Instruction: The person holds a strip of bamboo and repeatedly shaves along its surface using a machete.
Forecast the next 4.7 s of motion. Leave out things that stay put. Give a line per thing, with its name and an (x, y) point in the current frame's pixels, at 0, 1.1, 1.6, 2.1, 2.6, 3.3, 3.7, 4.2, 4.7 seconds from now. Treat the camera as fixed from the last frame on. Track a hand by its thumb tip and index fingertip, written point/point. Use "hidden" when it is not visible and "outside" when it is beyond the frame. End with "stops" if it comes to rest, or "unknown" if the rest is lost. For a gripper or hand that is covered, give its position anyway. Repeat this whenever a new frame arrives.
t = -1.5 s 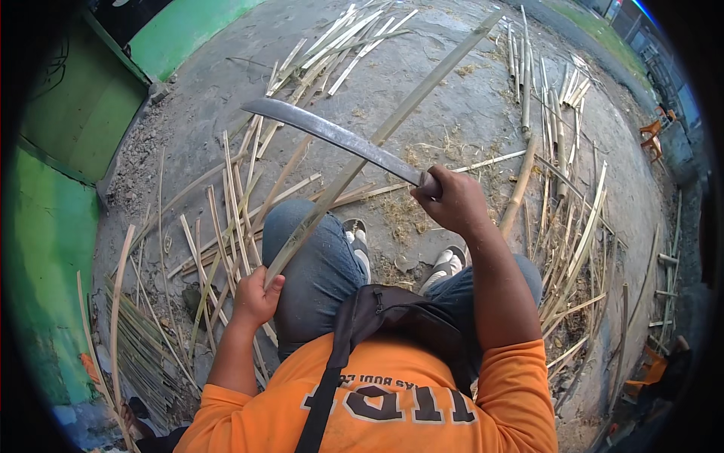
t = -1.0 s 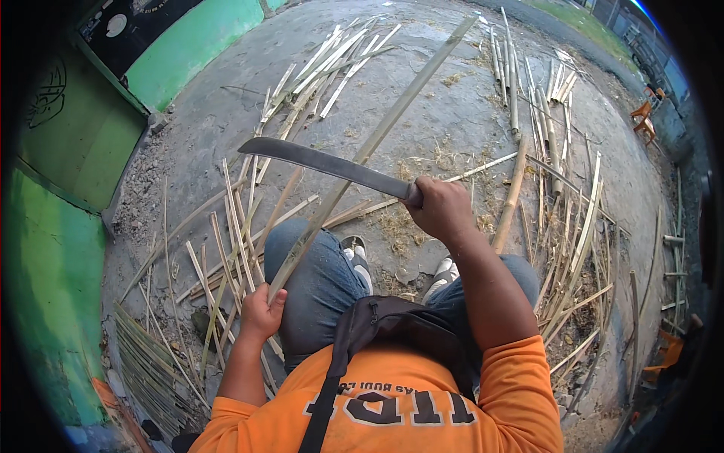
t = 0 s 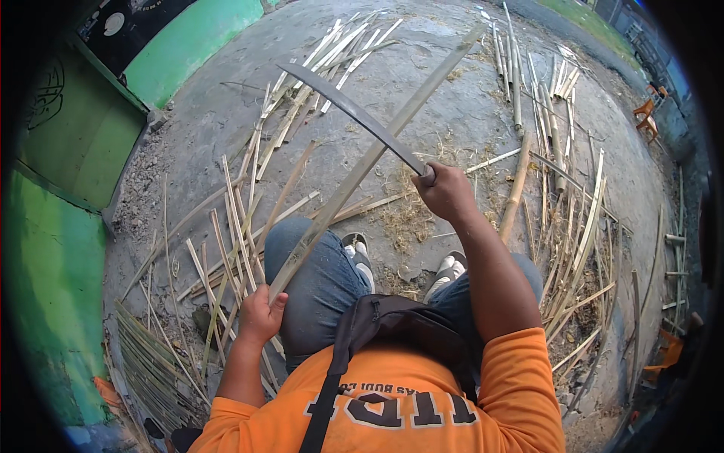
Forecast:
steel machete: (362, 117) (317, 179) (360, 124) (350, 137) (321, 165) (308, 194) (296, 206) (306, 203) (316, 176)
right hand: (420, 177)/(423, 178) (401, 203)/(401, 204) (420, 181)/(421, 188) (417, 189)/(419, 193) (411, 198)/(410, 199) (406, 207)/(406, 206) (401, 205)/(404, 205) (409, 203)/(410, 202) (414, 193)/(418, 195)

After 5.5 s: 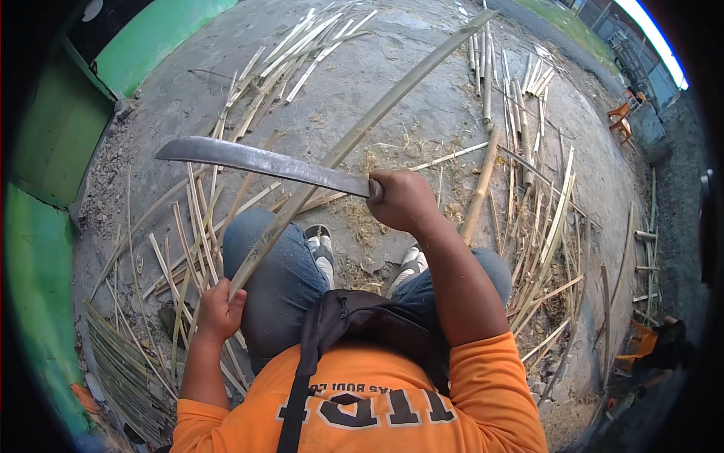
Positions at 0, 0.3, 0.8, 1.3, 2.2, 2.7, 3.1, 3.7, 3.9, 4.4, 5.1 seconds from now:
steel machete: (271, 163) (332, 105) (319, 126) (310, 137) (291, 161) (314, 153) (352, 116) (340, 118) (284, 193) (371, 93) (454, 72)
long flat bamboo strip: (345, 145) (349, 149) (348, 149) (344, 154) (344, 155) (346, 165) (343, 164) (331, 166) (341, 165) (342, 159) (353, 132)
right hand: (382, 184)/(383, 180) (401, 167)/(401, 168) (405, 172)/(407, 170) (399, 175)/(401, 171) (385, 188)/(389, 189) (394, 190)/(395, 194) (406, 172)/(409, 179) (399, 181)/(402, 184) (378, 207)/(382, 207) (399, 167)/(416, 171) (437, 135)/(440, 154)

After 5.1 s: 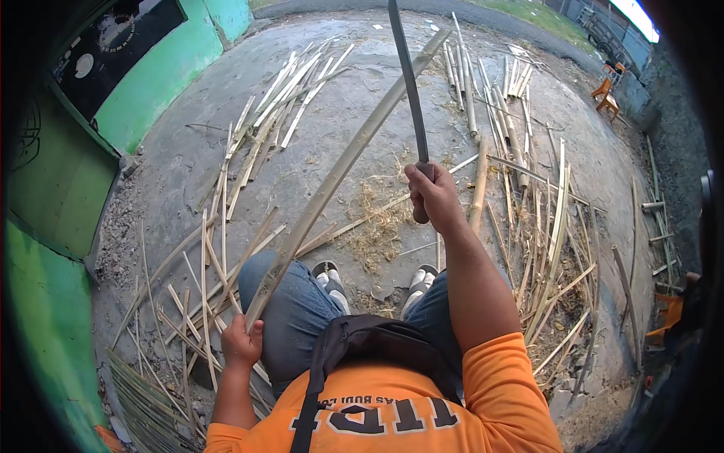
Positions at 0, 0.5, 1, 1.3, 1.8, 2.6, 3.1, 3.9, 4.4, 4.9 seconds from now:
steel machete: (414, 100) (391, 91) (282, 227) (310, 180) (322, 171) (282, 239) (290, 221) (297, 207) (304, 196) (321, 184)
long flat bamboo strip: (338, 172) (336, 174) (336, 175) (335, 200) (335, 202) (332, 207) (326, 206) (326, 214) (326, 215) (324, 220)
right hand: (409, 163)/(417, 179) (397, 172)/(414, 183) (368, 223)/(372, 216) (376, 208)/(380, 207) (381, 209)/(383, 210) (361, 239)/(361, 237) (365, 231)/(366, 231) (365, 228)/(368, 228) (371, 222)/(374, 222) (379, 215)/(381, 216)

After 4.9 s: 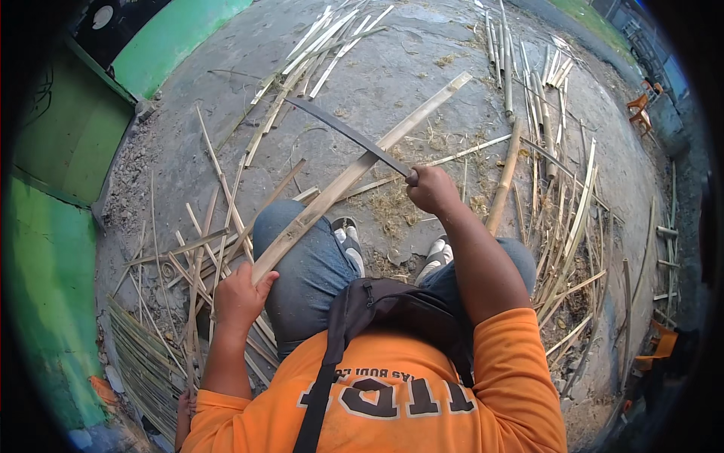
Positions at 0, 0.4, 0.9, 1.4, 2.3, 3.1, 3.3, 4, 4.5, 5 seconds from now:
steel machete: (354, 135) (357, 120) (295, 196) (317, 153) (331, 168) (358, 141) (444, 77) (451, 77) (346, 141) (396, 100)
long flat bamboo strip: (354, 172) (363, 163) (366, 154) (368, 154) (380, 155) (377, 151) (371, 152) stops
right hand: (412, 174)/(413, 177) (413, 168)/(415, 171) (387, 190)/(392, 188) (399, 184)/(400, 182) (415, 182)/(418, 180) (443, 151)/(446, 150) (478, 136)/(478, 136) (471, 143)/(476, 141) (419, 169)/(436, 162) (444, 151)/(447, 151)

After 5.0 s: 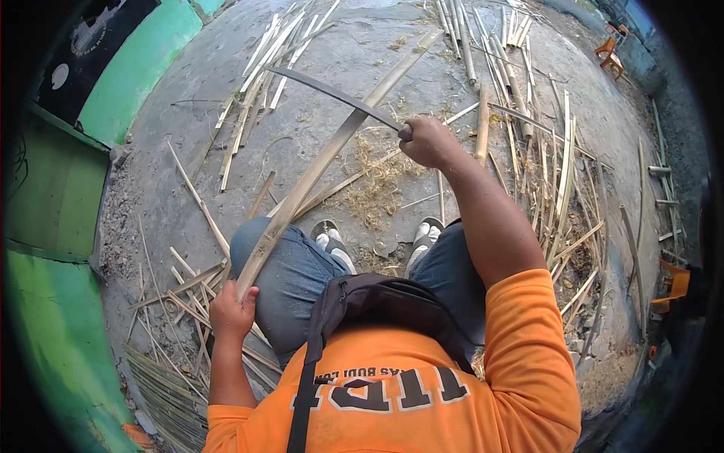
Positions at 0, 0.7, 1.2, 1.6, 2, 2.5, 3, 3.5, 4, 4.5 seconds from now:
steel machete: (342, 96) (317, 86) (348, 61) (272, 178) (316, 84) (332, 81) (310, 99) (248, 193) (288, 139) (290, 127)
long flat bamboo strip: (327, 155) (328, 142) (321, 139) (311, 138) (303, 137) (340, 185) (288, 147) (306, 155) (323, 170) (316, 164)
left hand: (258, 287)/(238, 294) (257, 287)/(242, 291) (258, 285)/(244, 289) (256, 286)/(244, 289) (249, 283)/(240, 291) (241, 291)/(231, 293) (248, 283)/(248, 298) (256, 284)/(246, 302) (265, 288)/(251, 304) (263, 285)/(251, 303)
right hand: (400, 136)/(404, 135) (383, 135)/(386, 135) (401, 120)/(401, 123) (367, 156)/(367, 155) (387, 123)/(389, 120) (409, 112)/(410, 112) (405, 124)/(403, 120) (346, 186)/(348, 182) (361, 160)/(365, 162) (362, 159)/(366, 162)

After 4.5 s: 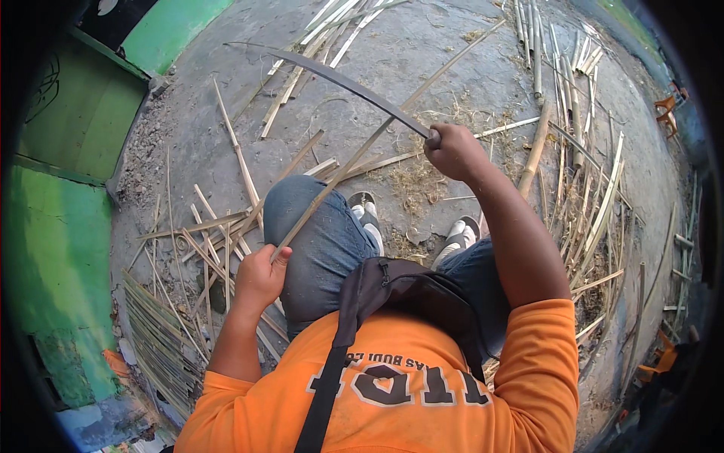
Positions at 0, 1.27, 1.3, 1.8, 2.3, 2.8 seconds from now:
steel machete: (358, 88) (348, 111) (349, 113) (311, 152) (305, 139) (301, 162)
long flat bamboo strip: (377, 134) (371, 122) (372, 122) (362, 115) (356, 119) (359, 124)
right hand: (427, 141)/(429, 145) (428, 155)/(430, 146) (428, 158)/(432, 147) (394, 173)/(419, 161) (391, 165)/(413, 153) (386, 176)/(408, 162)

